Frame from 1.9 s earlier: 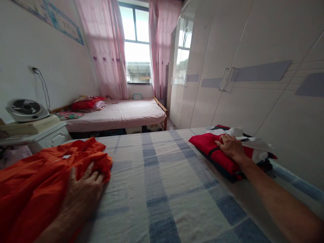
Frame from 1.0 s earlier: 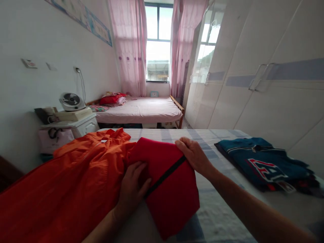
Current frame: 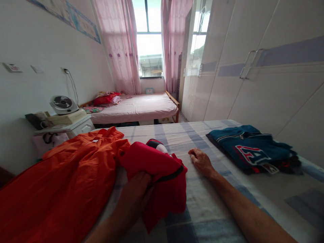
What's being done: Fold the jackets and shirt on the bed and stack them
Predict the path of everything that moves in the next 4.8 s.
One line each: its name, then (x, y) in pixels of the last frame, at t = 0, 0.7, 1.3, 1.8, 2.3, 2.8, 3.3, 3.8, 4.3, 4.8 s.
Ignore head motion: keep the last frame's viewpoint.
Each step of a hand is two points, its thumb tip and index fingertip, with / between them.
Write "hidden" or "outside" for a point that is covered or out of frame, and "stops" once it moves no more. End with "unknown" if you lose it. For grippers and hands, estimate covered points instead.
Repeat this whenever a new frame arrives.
red jacket with white and black trim: (157, 179) (150, 147) (142, 167) (98, 166) (64, 165) (71, 164) (78, 159) (73, 162) stops
teal varsity jacket with letter A: (251, 150) (251, 150) (251, 150) (251, 150) (251, 150) (251, 150) (251, 150) (251, 150) (249, 147) (200, 147)
left hand: (151, 183)/(150, 184) (139, 114)/(135, 116) (143, 139)/(138, 138) unknown
right hand: (192, 154)/(189, 154) (193, 154)/(189, 155) (192, 154)/(189, 154) (192, 154)/(189, 154) (192, 153)/(190, 155) (193, 154)/(189, 154) (193, 154)/(189, 155) (230, 132)/(233, 128) (231, 136)/(241, 133) (193, 121)/(193, 120)

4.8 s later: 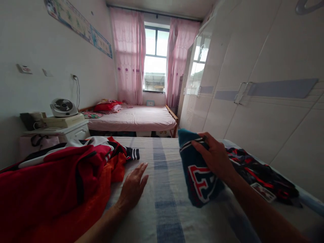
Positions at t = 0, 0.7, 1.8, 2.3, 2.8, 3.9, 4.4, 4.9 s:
teal varsity jacket with letter A: (201, 169) (173, 185) (151, 200) hidden hidden (86, 176) stops
black jacket with red lettering: (258, 174) (258, 174) (258, 174) (258, 174) (258, 174) (258, 174) (258, 174) (245, 172)
left hand: (145, 176)/(147, 165) (152, 181)/(154, 175) (149, 169)/(150, 168) unknown
right hand: (194, 141)/(194, 140) (196, 166)/(193, 166) (194, 170)/(191, 169) (194, 170)/(191, 169) (194, 171)/(191, 169) (194, 171)/(190, 169) (228, 163)/(232, 161) (232, 163)/(233, 166)

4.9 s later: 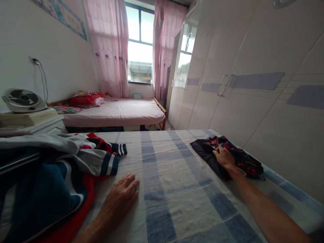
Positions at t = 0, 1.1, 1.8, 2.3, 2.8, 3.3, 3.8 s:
black jacket with red lettering: (228, 157) (144, 180) (149, 170) (87, 171) (27, 173) (30, 182) (36, 186)
left hand: (134, 190)/(139, 182) (140, 184)/(143, 173) (138, 145)/(140, 146) unknown
right hand: (214, 150)/(216, 152) (187, 157)/(185, 159) (185, 162)/(183, 162) stops

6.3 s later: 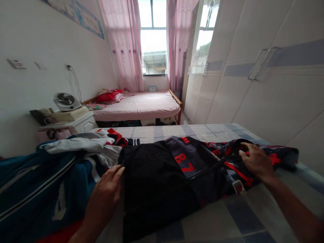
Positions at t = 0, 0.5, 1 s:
teal varsity jacket with letter A: (53, 182) (53, 182) (43, 183)
left hand: (119, 181)/(124, 168) (124, 156)/(129, 151) (116, 141)/(116, 137)

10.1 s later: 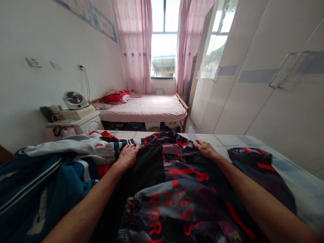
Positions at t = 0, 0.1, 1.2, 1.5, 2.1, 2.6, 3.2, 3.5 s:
black jacket with red lettering: (180, 189) (181, 186) (186, 204) (190, 197) (196, 208) (188, 199) (189, 203) (189, 203)
left hand: (137, 154)/(140, 150) (139, 154)/(139, 150) (117, 185)/(125, 186) (139, 187)/(139, 172) (135, 187)/(138, 177) (133, 179)/(135, 169) (144, 192)/(144, 179) (135, 183)/(137, 176)
right hand: (194, 143)/(193, 142) (188, 144)/(189, 144) (215, 175)/(207, 172) (185, 152)/(189, 156) (198, 217)/(179, 208) (219, 159)/(213, 158) (215, 159)/(207, 152) (200, 171)/(197, 161)

